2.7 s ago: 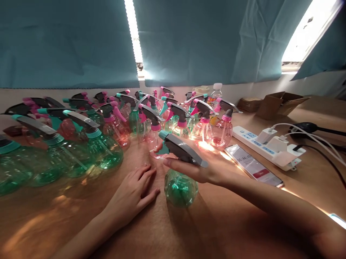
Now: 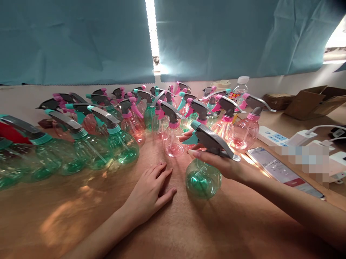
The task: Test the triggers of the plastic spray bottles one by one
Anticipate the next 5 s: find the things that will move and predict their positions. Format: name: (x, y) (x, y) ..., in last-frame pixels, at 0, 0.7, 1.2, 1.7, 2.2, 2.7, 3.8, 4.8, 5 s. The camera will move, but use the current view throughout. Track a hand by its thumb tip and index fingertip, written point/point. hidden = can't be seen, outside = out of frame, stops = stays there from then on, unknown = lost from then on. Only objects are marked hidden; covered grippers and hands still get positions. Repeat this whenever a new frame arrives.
right hand: (190, 153)/(180, 134) (190, 154)/(182, 141) (191, 153)/(186, 143) (191, 150)/(190, 148) (191, 155)/(189, 150) (192, 157)/(181, 138) (190, 156)/(181, 133) (191, 156)/(182, 142) (192, 155)/(187, 151)

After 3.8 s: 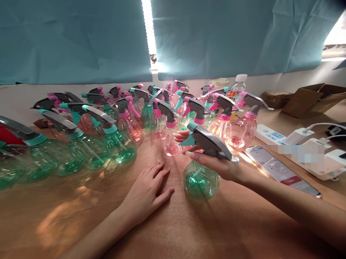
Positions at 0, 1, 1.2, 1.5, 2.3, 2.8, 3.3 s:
right hand: (187, 156)/(177, 132) (187, 155)/(179, 142) (188, 155)/(184, 150) (190, 155)/(188, 154) (188, 158)/(182, 140) (189, 160)/(181, 140) (188, 158)/(176, 132)

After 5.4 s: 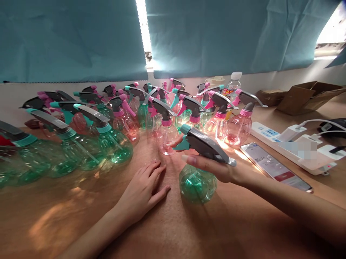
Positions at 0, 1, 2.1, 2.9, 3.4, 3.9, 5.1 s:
green spray bottle: hidden (198, 169) (198, 169) (199, 170) (201, 172) (199, 173) (141, 143)
left hand: (169, 185)/(167, 168) (168, 186)/(167, 168) (169, 186)/(167, 169) (169, 184)/(167, 168) (169, 184)/(167, 167) (167, 188)/(166, 172) (122, 215)/(130, 200)

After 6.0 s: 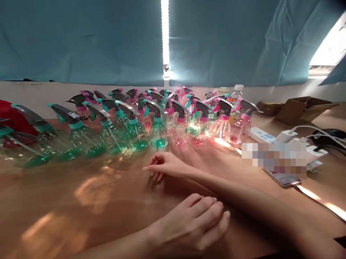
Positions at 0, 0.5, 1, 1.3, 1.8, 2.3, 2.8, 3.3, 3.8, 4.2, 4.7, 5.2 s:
pink spray bottle: (180, 129) (180, 129) (180, 129) (180, 129) (180, 129) (180, 129) (180, 129) (184, 137) (216, 163) (212, 155) (208, 147) (208, 146)
left hand: (219, 227)/(229, 217) (237, 212)/(246, 206) (233, 211)/(242, 207) (225, 207)/(233, 201) (227, 205)/(236, 195) (189, 177)/(199, 174) (173, 155)/(174, 151) (179, 155)/(170, 139) (220, 189)/(209, 153) (216, 180)/(208, 148) (192, 174)/(189, 153) (193, 174)/(190, 158)
right hand: (142, 169)/(150, 169) (133, 175)/(139, 173) (136, 172)/(140, 173) (140, 165)/(142, 168) (143, 166)/(145, 168) (175, 144)/(179, 149) (174, 130)/(182, 119) (179, 140)/(186, 131) (209, 158)/(206, 142) (202, 138)/(200, 131) (195, 135)/(194, 133) (197, 135)/(200, 135)

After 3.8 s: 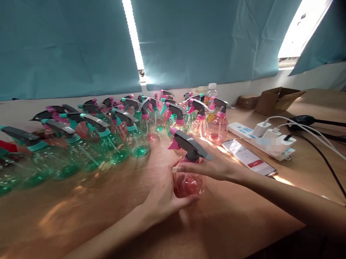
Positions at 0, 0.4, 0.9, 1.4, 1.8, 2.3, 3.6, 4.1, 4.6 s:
pink spray bottle: (189, 170) (185, 162) (179, 155) stops
left hand: (197, 197)/(185, 160) (193, 187)/(183, 154) (173, 183)/(169, 160) (173, 182)/(171, 165) stops
right hand: (175, 168)/(176, 150) (168, 148)/(168, 140) (164, 144)/(165, 142) (167, 144)/(170, 144) (167, 145)/(168, 143) (167, 146)/(162, 137) (167, 146)/(158, 127) (168, 146)/(159, 132) (169, 146)/(168, 142)

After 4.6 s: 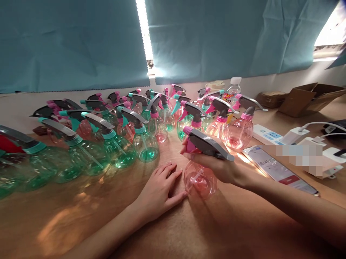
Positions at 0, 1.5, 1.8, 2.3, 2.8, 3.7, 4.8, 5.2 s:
right hand: (187, 156)/(185, 151) (190, 155)/(175, 145) (191, 156)/(176, 145) (189, 159)/(178, 146) (193, 164)/(176, 154) (197, 162)/(188, 155) (190, 163)/(178, 145) (192, 162)/(177, 148)

